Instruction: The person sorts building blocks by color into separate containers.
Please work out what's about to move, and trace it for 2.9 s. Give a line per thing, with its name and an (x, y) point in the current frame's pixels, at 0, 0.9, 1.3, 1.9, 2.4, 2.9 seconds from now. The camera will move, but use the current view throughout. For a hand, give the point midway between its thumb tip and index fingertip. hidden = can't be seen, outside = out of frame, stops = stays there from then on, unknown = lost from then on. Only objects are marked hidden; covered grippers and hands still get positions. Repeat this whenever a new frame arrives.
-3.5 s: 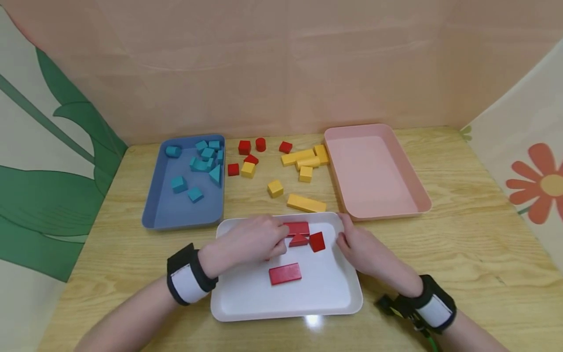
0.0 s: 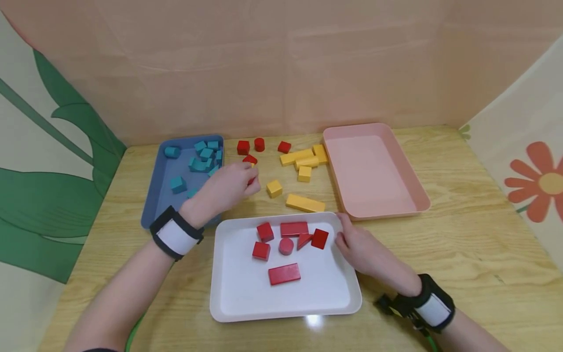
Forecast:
red cube: (251, 181) (249, 230) (241, 247) stops
left hand: (270, 188) (274, 234) (274, 229) (274, 200) (262, 157) unknown

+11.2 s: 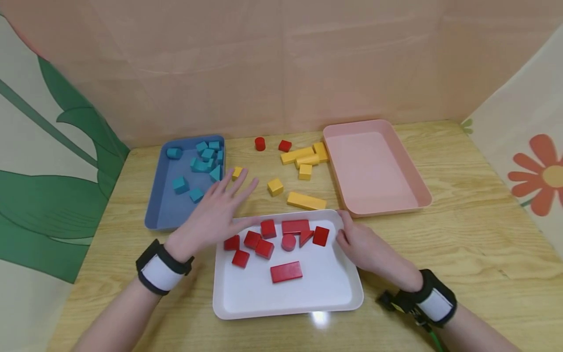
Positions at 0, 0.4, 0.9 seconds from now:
left hand: (273, 200) (279, 168) unknown

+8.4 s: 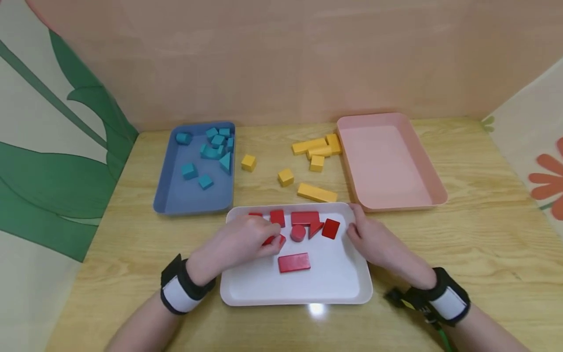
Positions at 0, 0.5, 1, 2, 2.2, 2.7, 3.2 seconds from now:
red cube: (268, 241) (267, 254) (259, 264) stops
left hand: (289, 243) (302, 249) (306, 235) (304, 230) (305, 230) (310, 219) unknown
right hand: (362, 216) (362, 216) (362, 215) (354, 209) (357, 209) (385, 189) unknown

